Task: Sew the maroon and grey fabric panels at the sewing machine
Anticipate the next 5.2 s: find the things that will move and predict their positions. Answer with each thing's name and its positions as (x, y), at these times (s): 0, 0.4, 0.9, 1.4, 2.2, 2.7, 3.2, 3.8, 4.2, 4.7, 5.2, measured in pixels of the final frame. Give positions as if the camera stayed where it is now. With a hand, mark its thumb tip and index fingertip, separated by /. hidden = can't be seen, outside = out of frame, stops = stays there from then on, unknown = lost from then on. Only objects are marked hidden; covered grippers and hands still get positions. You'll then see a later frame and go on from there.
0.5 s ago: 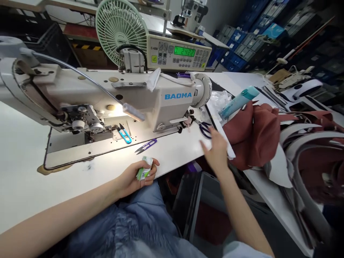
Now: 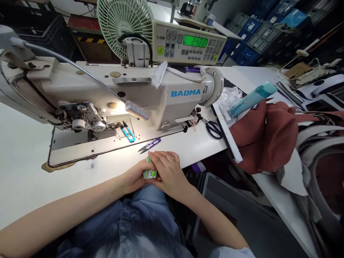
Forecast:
stack of small green labels: (150, 170) (149, 166) (147, 160) (157, 156) (167, 151) stops
thin silver-white pen: hidden hidden hidden hidden hidden hidden (192, 144) (181, 142) (178, 140) (182, 148) (177, 149)
left hand: (160, 171)/(163, 165) (157, 168)/(157, 165) (149, 154)/(155, 153) (155, 156)/(156, 152) (166, 154)/(167, 153) (169, 155)/(167, 152) (169, 152)/(167, 153) (168, 153)/(166, 153) (169, 154)/(166, 152) stops
right hand: (147, 179)/(148, 153) (145, 173)/(150, 148) (147, 169)/(146, 163) (161, 158)/(161, 156) (184, 130)/(185, 128) (185, 127)/(188, 125) (196, 145)/(193, 140) (190, 143)/(185, 138) (182, 141)/(180, 142) (173, 139)/(178, 147) (169, 142)/(175, 151)

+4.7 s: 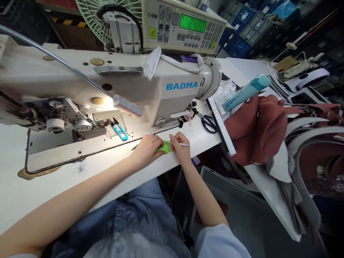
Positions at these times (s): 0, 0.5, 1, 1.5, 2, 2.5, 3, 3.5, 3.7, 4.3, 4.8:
left hand: (165, 151)/(161, 148) (167, 151)/(160, 148) (164, 146)/(163, 144) (164, 149)/(163, 146) (163, 144)/(165, 141) (163, 148)/(164, 145) (163, 145)/(165, 141) (164, 149)/(163, 145) (165, 149)/(163, 145) (161, 147)/(164, 145) (165, 148)/(164, 144)

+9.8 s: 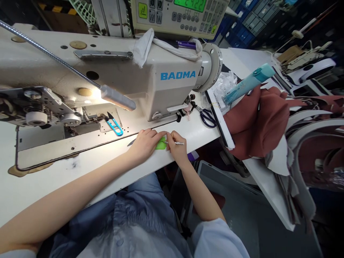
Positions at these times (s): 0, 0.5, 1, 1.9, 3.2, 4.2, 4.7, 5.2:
left hand: (158, 139)/(164, 135) (162, 146)/(161, 139) (159, 140)/(163, 135) (160, 142)/(162, 138) stops

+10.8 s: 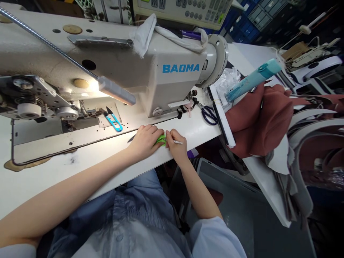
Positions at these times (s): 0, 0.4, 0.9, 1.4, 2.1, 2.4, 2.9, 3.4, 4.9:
right hand: (166, 132)/(170, 143) (171, 131)/(173, 143) (167, 132)/(172, 143) (173, 130)/(175, 140) (166, 133)/(171, 142) (166, 133)/(171, 143) (170, 132)/(174, 142) (167, 133)/(172, 143) (166, 132)/(171, 142)

